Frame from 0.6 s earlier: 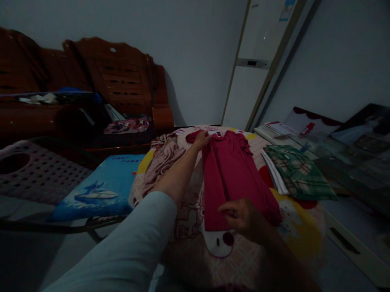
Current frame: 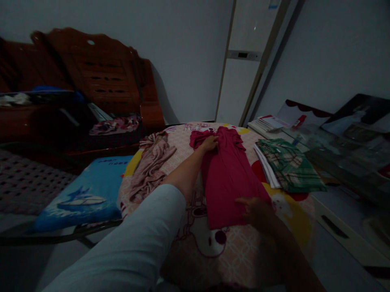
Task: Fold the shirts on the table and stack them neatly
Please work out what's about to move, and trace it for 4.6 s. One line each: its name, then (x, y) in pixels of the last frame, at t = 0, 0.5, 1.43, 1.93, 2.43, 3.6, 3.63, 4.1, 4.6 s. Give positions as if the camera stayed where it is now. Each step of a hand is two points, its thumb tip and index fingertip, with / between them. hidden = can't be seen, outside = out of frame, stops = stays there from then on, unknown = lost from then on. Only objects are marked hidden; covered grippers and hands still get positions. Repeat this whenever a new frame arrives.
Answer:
magenta shirt: (230, 174) (231, 174) (230, 174) (210, 178) (201, 177) (212, 179) (212, 179) (209, 181) (209, 184)
left hand: (216, 144)/(220, 142) (199, 147)/(202, 142) (203, 146)/(206, 143) (181, 142)/(185, 138) unknown
right hand: (247, 214)/(235, 201) (208, 232)/(201, 217) (215, 223)/(205, 220) (177, 232)/(168, 232) (172, 238)/(168, 238) (277, 188)/(274, 188) (276, 186)/(274, 186) (237, 156)/(238, 158) (234, 142)/(234, 146)

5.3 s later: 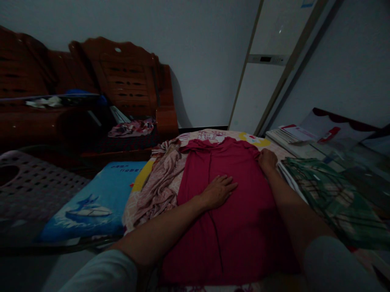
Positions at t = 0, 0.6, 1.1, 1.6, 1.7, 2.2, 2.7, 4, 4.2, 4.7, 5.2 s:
magenta shirt: (224, 204) (224, 204) (226, 198) (231, 197) (230, 196) (231, 194) (230, 196) (231, 202) (228, 200) stops
left hand: (231, 193)/(237, 185) (233, 196)/(240, 189) (234, 196)/(240, 189) (255, 237)/(253, 236) (263, 276)/(264, 261) (257, 247)/(257, 253) (263, 250)/(257, 251) (268, 282)/(277, 285) (267, 283)/(276, 284) (267, 287)/(277, 286) (268, 288)/(275, 291)
right hand: (262, 154)/(260, 155) (269, 161)/(268, 159) (274, 182)/(271, 180) (308, 225)/(305, 227) (310, 228)/(309, 232) (318, 259)/(306, 241) (278, 245)/(282, 229) (280, 183)/(276, 186) (271, 173)/(272, 173) (269, 167)/(268, 168) (255, 178)/(251, 174)

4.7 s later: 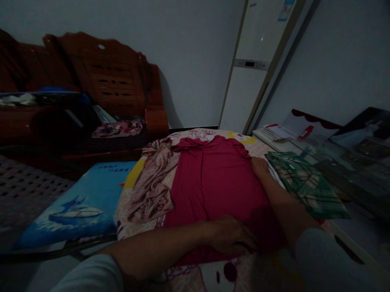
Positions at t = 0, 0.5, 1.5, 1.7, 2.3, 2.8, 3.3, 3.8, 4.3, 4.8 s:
magenta shirt: (218, 193) (218, 192) (224, 195) (224, 196) (226, 196) (224, 197) (224, 195) (219, 192) stops
left hand: (253, 259)/(261, 258) (253, 259)/(259, 261) (202, 159)/(201, 157) (200, 155)/(200, 154) (202, 154)/(203, 154) (206, 162)/(207, 155) (219, 171)/(217, 162) (220, 174)/(218, 164) (225, 174)/(227, 168) (260, 173)/(258, 168)
right hand: (255, 161)/(254, 162) (243, 171)/(240, 168) (213, 241)/(208, 243) (213, 244)/(207, 246) (215, 251)/(209, 258) (206, 260)/(211, 261) (214, 233)/(217, 240) (286, 210)/(288, 215) (292, 214)/(295, 214) (288, 218)/(285, 215)

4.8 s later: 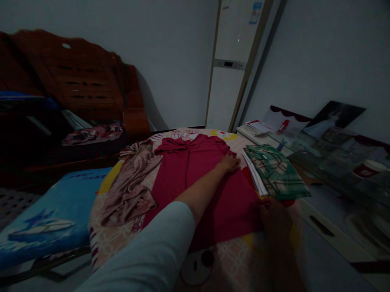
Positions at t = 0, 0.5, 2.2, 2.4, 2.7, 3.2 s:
magenta shirt: (201, 191) (201, 190) (191, 194) (191, 193) stops
left hand: (240, 167)/(238, 162) (234, 153)/(233, 153) unknown
right hand: (263, 204)/(262, 202) (259, 202)/(259, 200) (214, 223)/(209, 217) (209, 232)/(204, 224) (223, 210)/(222, 215) (223, 219)/(225, 221)

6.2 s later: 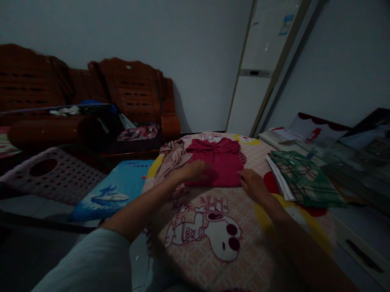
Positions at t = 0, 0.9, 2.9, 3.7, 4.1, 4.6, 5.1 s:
magenta shirt: (214, 163) (226, 200) (226, 204) (227, 202) stops
left hand: (204, 175)/(211, 168) (218, 217)/(223, 216) (203, 153)/(203, 152) (202, 152)/(202, 152) (200, 154)/(203, 149) (203, 150)/(203, 150) (208, 152)/(210, 148)
right hand: (243, 178)/(236, 172) (260, 230)/(265, 236) (250, 157)/(251, 158) (235, 158)/(234, 157) (216, 175)/(210, 174) (218, 174)/(221, 176) (220, 182)/(222, 180)

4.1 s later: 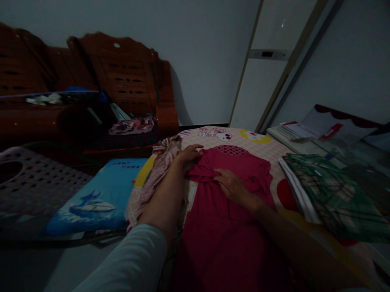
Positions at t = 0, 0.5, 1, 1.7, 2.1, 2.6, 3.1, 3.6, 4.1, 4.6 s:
left hand: (201, 155)/(204, 149) (203, 150)/(204, 151) (210, 152)/(213, 147) (205, 154)/(207, 148) (203, 154)/(207, 152) (204, 152)/(209, 149) (215, 156)/(219, 155) (224, 168)/(231, 162) (250, 180)/(258, 170) (256, 180)/(254, 179)
right hand: (219, 183)/(212, 182) (222, 186)/(226, 188) (224, 193)/(226, 190) (223, 181)/(224, 184) (208, 172)/(206, 172) (242, 158)/(238, 157) (236, 169)/(238, 174) (249, 188)/(248, 193) (270, 182)/(271, 188) (270, 157)/(274, 160)

